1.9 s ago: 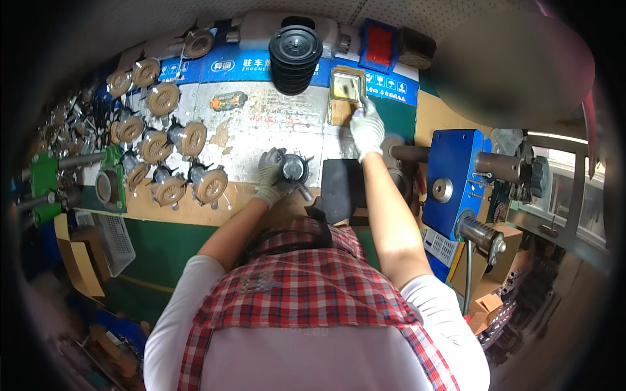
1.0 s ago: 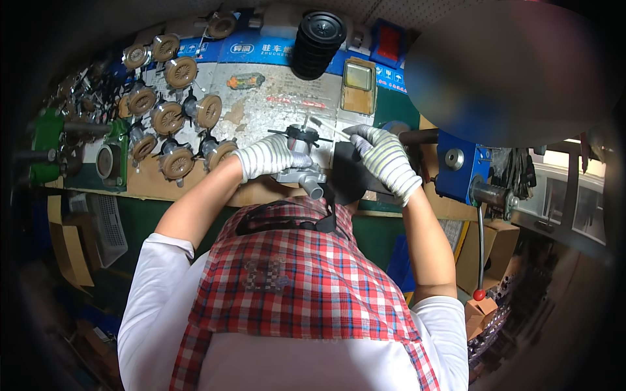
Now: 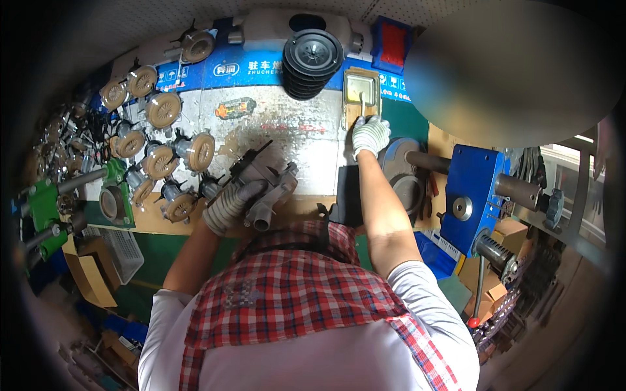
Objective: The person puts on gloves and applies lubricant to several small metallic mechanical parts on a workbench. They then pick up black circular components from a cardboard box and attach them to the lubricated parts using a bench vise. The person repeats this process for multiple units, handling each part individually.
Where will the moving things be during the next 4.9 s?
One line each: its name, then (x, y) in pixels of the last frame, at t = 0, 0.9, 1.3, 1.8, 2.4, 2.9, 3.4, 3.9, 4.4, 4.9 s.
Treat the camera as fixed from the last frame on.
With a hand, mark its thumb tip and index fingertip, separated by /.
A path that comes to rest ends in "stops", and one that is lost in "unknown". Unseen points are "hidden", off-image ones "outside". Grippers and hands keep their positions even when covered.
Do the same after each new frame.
metal motor housing with tan disc: (259, 186) (300, 230) (348, 245) (372, 228) (396, 209) (402, 208) (402, 210) (404, 215) (396, 199) (375, 232)
black round impeller: (313, 52) (322, 228) (367, 211) (391, 201) (405, 182) (417, 184) (418, 184) (406, 189) (397, 170) (390, 209)
press lever with red knob: (480, 288) (480, 288) (480, 288) (480, 288) (480, 288) (474, 277) (453, 230) (437, 203) (452, 239) (481, 288)
left hand: (263, 185)/(276, 176) (299, 194)/(294, 163) (361, 222)/(363, 203) (405, 206)/(407, 189) (406, 209)/(413, 167) (419, 201)/(418, 167) (418, 202)/(419, 170) (404, 203)/(404, 170) (408, 179)/(388, 164) (393, 212)/(373, 193)
right hand: (362, 115)/(375, 117) (328, 231)/(337, 194) (390, 198)/(381, 192) (419, 186)/(426, 174) (429, 177)/(436, 185) (469, 287)/(467, 266) (437, 241)/(431, 245) (425, 211)/(424, 210) (435, 257)/(433, 245) (424, 243)/(408, 226)

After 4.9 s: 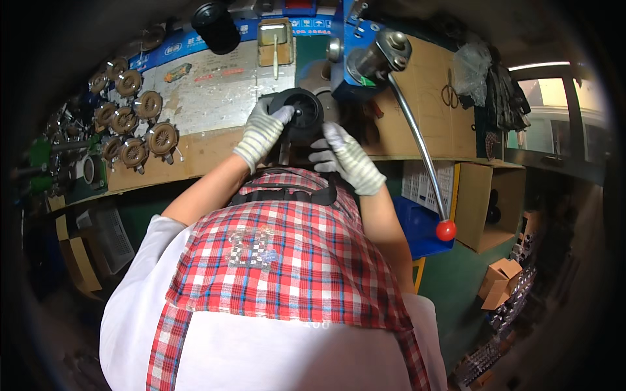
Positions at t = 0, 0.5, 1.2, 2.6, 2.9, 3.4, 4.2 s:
metal motor housing with tan disc: (288, 140) (229, 98) (262, 104) (269, 118) (265, 113) (251, 105) (242, 120)
black round impeller: (299, 112) (236, 152) (267, 148) (274, 164) (267, 156) (260, 147) hidden
left hand: (294, 107)/(278, 101) (196, 115)/(219, 102) (259, 126)/(254, 110) (259, 138)/(269, 118) (266, 132)/(274, 121) (259, 128)/(255, 111) (238, 142)/(234, 118)
right hand: (330, 126)/(324, 127) (239, 158)/(243, 114) (269, 173)/(302, 117) (293, 160)/(275, 137) (278, 159)/(252, 146) (309, 139)/(310, 111) (300, 97)/(313, 109)

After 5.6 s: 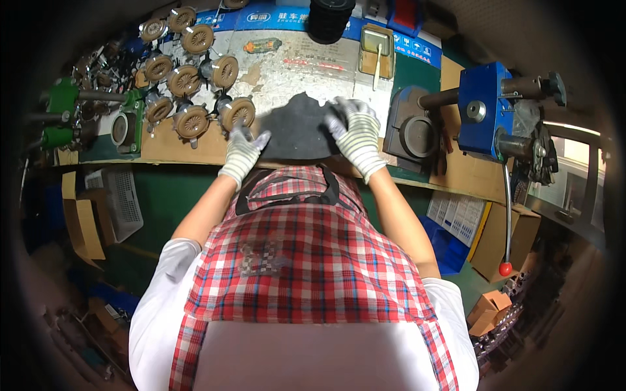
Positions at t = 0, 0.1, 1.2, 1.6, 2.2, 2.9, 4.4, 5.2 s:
metal motor housing with tan disc: hidden hidden (309, 121) (304, 132) (337, 119) (336, 120) (357, 121) (409, 179)
black round impeller: hidden hidden hidden hidden (339, 159) (341, 164) (355, 168) (434, 187)
dark gray cloth: (298, 130) (305, 127) (310, 123) (380, 127) stops
left hand: (271, 127)/(245, 115) (267, 129)/(238, 115) (309, 106)/(301, 100) (279, 152)/(270, 126) (356, 137)/(344, 122) (351, 141)/(348, 131) (368, 145)/(355, 135) (366, 141)/(362, 144)
right hand: (324, 123)/(336, 102) (329, 112)/(343, 99) (306, 119)/(319, 100) (381, 138)/(399, 139) (387, 166)/(404, 152) (378, 165)/(391, 147) (379, 161)/(373, 146) (447, 180)/(444, 177)

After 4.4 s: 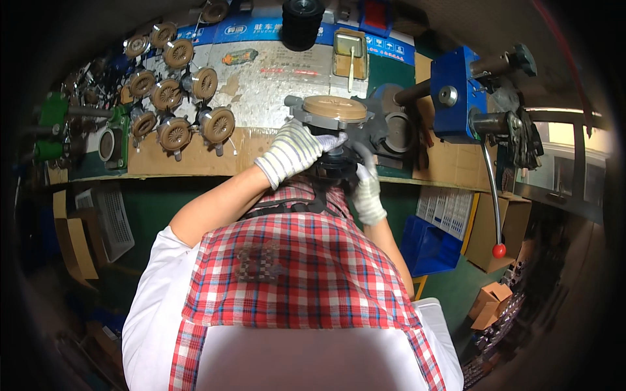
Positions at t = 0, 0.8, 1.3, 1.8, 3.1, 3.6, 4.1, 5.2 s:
small white brush: (351, 69) (351, 69) (351, 69) (351, 69) (315, 68) (344, 62) hidden (347, 69)
metal motor housing with tan disc: (332, 119) (391, 174) (446, 163) hidden hidden hidden hidden (452, 164)
metal motor housing with tan disc: (217, 125) (217, 125) (224, 120) (292, 115) (286, 106) (274, 111) (227, 117) (316, 157)
black round impeller: (335, 166) (429, 179) (465, 164) hidden hidden hidden hidden (466, 166)
black round impeller: (303, 7) (303, 7) (303, 7) (303, 7) (303, 7) (303, 7) (302, 5) (353, 125)
left hand: (344, 140)/(332, 134) (343, 139)/(340, 143) (230, 119)/(213, 111) (294, 156)/(300, 127) (301, 110)/(295, 108) (286, 110)/(284, 109) (230, 109)/(238, 107) (341, 132)/(339, 118)
right hand: (358, 157)/(352, 144) (431, 171)/(427, 170) (470, 172)/(462, 171) (357, 145)/(357, 148) (338, 85)/(329, 74) (346, 64)/(348, 73) (312, 26)/(325, 13) (375, 102)/(363, 109)

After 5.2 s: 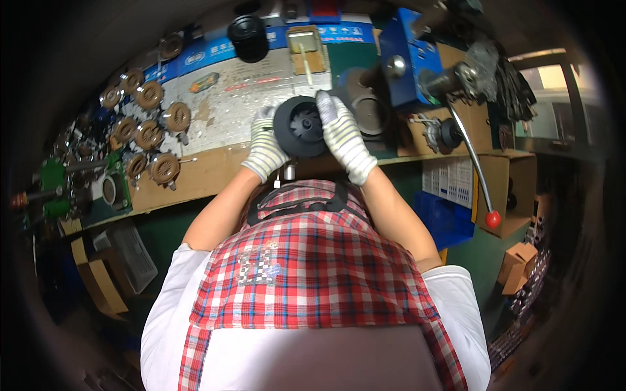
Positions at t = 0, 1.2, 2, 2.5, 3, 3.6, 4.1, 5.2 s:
metal motor housing with tan disc: (289, 161) (367, 137) (360, 126) (365, 132) (375, 133) (371, 133) (371, 130) (365, 134)
black round impeller: (302, 126) (366, 111) (365, 109) (366, 106) (380, 108) (375, 102) (376, 101) (368, 113)
press lever with red knob: (473, 158) (473, 158) (473, 158) (473, 158) (473, 158) (441, 139) (425, 128) (466, 155)
left hand: (305, 132)/(303, 119) (377, 114)/(370, 97) (349, 128)/(346, 91) (372, 124)/(359, 85) (388, 118)/(378, 83) (384, 109)/(373, 82) (384, 115)/(371, 80) (366, 97)/(347, 98)
right hand: (321, 96)/(317, 105) (397, 107)/(400, 112) (385, 109)/(391, 110) (381, 110)/(391, 104) (405, 104)/(411, 101) (439, 174)/(444, 166) (420, 156)/(421, 160) (489, 187)/(458, 166)

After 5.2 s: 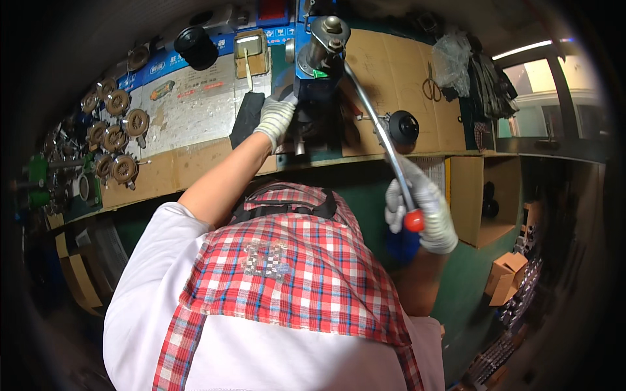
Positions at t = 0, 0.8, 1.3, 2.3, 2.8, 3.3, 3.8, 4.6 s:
small white brush: (247, 69) (247, 69) (247, 69) (247, 69) (247, 69) (247, 69) (255, 55) (186, 81)
metal motor housing with tan disc: (301, 132) (190, 104) (177, 112) (386, 146) hidden hidden hidden hidden
metal motor housing with tan disc: (136, 122) (136, 122) (136, 122) (136, 122) (139, 124) (192, 131) (195, 135) (171, 118)
black round impeller: (305, 110) (201, 149) (190, 151) (406, 128) hidden hidden hidden hidden
left hand: (298, 92)/(286, 96) (161, 121)/(187, 122) (179, 128)/(193, 108) (185, 147)/(195, 149) (141, 125)/(126, 127) (207, 146)/(213, 136) (203, 143)/(197, 123) (188, 118)/(190, 119)
right hand: (420, 177)/(390, 157) (206, 155)/(212, 117) (209, 146)/(188, 135) (412, 136)/(401, 143) (374, 160)/(371, 163) (250, 99)/(254, 95) (253, 67)/(261, 69) (209, 88)/(200, 82)

